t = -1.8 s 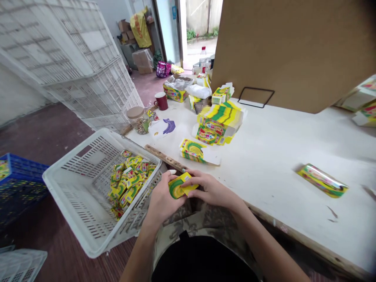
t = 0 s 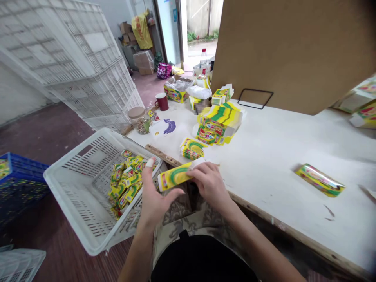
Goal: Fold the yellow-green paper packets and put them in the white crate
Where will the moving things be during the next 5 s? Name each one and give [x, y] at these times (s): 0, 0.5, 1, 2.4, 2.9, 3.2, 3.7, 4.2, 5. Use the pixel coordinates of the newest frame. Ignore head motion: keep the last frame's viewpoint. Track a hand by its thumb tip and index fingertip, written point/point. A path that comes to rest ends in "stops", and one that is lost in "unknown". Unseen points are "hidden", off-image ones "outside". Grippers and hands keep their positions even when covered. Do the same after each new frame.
yellow-green paper packet: [179, 175] [186, 181] [183, 182] hidden hidden hidden hidden hidden hidden
yellow-green paper packet: [195, 150] [195, 150] [195, 150] [186, 155] [163, 180] [164, 185] [184, 165] [189, 178] [188, 183]
left hand: [178, 184]/[157, 161] [192, 191]/[180, 171] [190, 188]/[180, 171] [183, 182]/[171, 166] [156, 177]/[166, 175] [153, 183]/[165, 178] [171, 177]/[148, 163] [193, 191]/[182, 171] [194, 190]/[181, 170]
right hand: [192, 176]/[186, 177] [188, 175]/[180, 170] [187, 184]/[173, 173] [197, 171]/[198, 165] [172, 199]/[180, 183] [168, 209]/[171, 191] [196, 169]/[188, 167] [196, 172]/[195, 153] [193, 181]/[180, 166]

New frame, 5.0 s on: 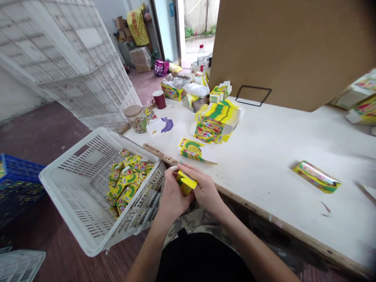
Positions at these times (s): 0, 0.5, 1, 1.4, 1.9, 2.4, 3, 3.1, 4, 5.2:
yellow-green paper packet: [194, 150] [194, 150] [194, 150] [194, 150] [194, 148] [164, 174] [172, 179] [173, 175] [185, 176] [181, 179]
left hand: [192, 189]/[179, 169] [189, 194]/[184, 176] [188, 194]/[183, 175] [181, 187]/[176, 170] [171, 173]/[155, 161] [155, 170]/[169, 164] [172, 172]/[170, 173] [171, 171]/[168, 170] [192, 187]/[177, 168] [186, 187]/[177, 170]
right hand: [190, 180]/[178, 165] [188, 193]/[180, 186] [188, 193]/[182, 186] [184, 188]/[178, 169] [198, 157]/[201, 152] [176, 190]/[181, 180] [178, 183]/[179, 180] [182, 178]/[181, 176] [186, 172]/[178, 172] [185, 180]/[181, 161]

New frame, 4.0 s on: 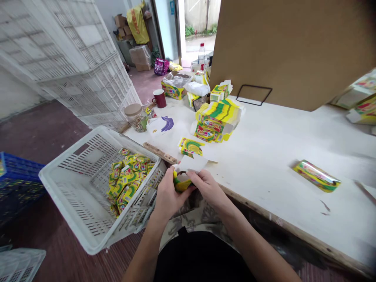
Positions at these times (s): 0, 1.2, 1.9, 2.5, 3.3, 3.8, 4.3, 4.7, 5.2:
yellow-green paper packet: [186, 175] [181, 178] [183, 181] [133, 156] hidden hidden hidden hidden hidden
yellow-green paper packet: [193, 147] [193, 147] [193, 147] [193, 147] [191, 147] [188, 148] [156, 177] [165, 177] [172, 173]
left hand: [192, 186]/[177, 167] [186, 186]/[177, 170] [188, 192]/[181, 173] [157, 163]/[131, 152] [187, 182]/[184, 172] [187, 183]/[184, 173] [148, 173]/[166, 164] [162, 176]/[164, 173] [172, 181]/[149, 159]
right hand: [186, 171]/[177, 171] [185, 179]/[181, 161] [190, 183]/[185, 181] [202, 159]/[201, 151] [199, 157]/[200, 153] [196, 156]/[196, 152] [173, 193]/[177, 192] [173, 189]/[177, 181] [189, 174]/[181, 174]

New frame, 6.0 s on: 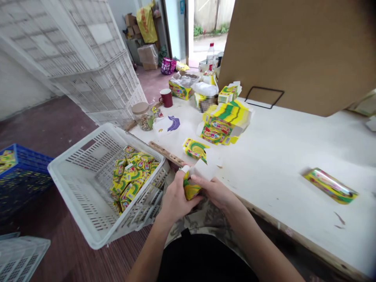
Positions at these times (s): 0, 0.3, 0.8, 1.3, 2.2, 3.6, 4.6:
yellow-green paper packet: [197, 150] [197, 150] [197, 150] [197, 150] [197, 150] [199, 151] [171, 175]
left hand: [200, 194]/[185, 169] [199, 193]/[187, 173] [190, 187]/[182, 170] [191, 186]/[183, 171] [191, 189]/[182, 173] [184, 175]/[178, 165] [166, 173]/[177, 166]
right hand: [192, 176]/[184, 165] [195, 176]/[185, 164] [194, 180]/[188, 166] [191, 181]/[185, 178] [192, 183]/[188, 180] [209, 158]/[211, 157] [184, 185]/[189, 186]

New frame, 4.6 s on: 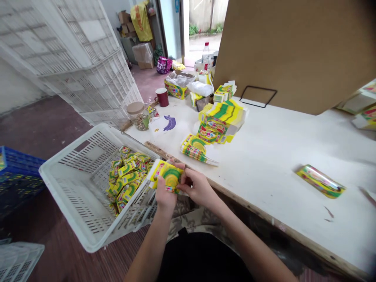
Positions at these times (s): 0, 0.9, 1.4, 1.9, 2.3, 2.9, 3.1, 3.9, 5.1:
yellow-green paper packet: [167, 175] [168, 179] [182, 168] [187, 177] [190, 173] [190, 177] [190, 177] [192, 178] [183, 182]
left hand: [162, 173]/[174, 165] [155, 170]/[169, 169] [165, 171]/[159, 165] [189, 186]/[186, 171] [192, 183]/[189, 170] [195, 185]/[184, 169] [196, 188]/[181, 166] [196, 188]/[185, 169] [192, 186]/[178, 166]
right hand: [180, 185]/[186, 185] [170, 196]/[174, 182] [190, 171]/[187, 170] [191, 181]/[181, 175] [197, 168]/[206, 148] [194, 169]/[188, 168] [192, 170]/[187, 171] [190, 171]/[186, 164] [180, 201]/[176, 177]

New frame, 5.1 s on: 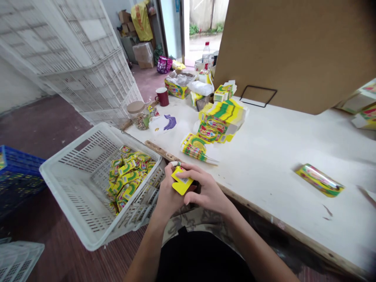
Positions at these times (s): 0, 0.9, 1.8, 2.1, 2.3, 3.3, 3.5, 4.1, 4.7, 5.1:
yellow-green paper packet: [196, 146] [196, 146] [196, 146] [196, 146] [196, 146] [198, 147] [197, 145] [157, 177] [166, 185] [173, 175]
left hand: [191, 184]/[178, 165] [185, 185]/[177, 167] [187, 186]/[179, 168] [187, 186]/[179, 170] [184, 185]/[178, 169] [159, 174]/[144, 166] [175, 180]/[167, 170] [148, 172]/[165, 167] [161, 174]/[161, 178] [173, 182]/[149, 160]
right hand: [180, 199]/[176, 176] [186, 182]/[178, 171] [187, 184]/[182, 165] [188, 183]/[187, 161] [186, 184]/[185, 161] [201, 154]/[204, 149] [202, 155]/[204, 149] [168, 198]/[174, 195] [171, 195]/[175, 191] [189, 175]/[181, 174]

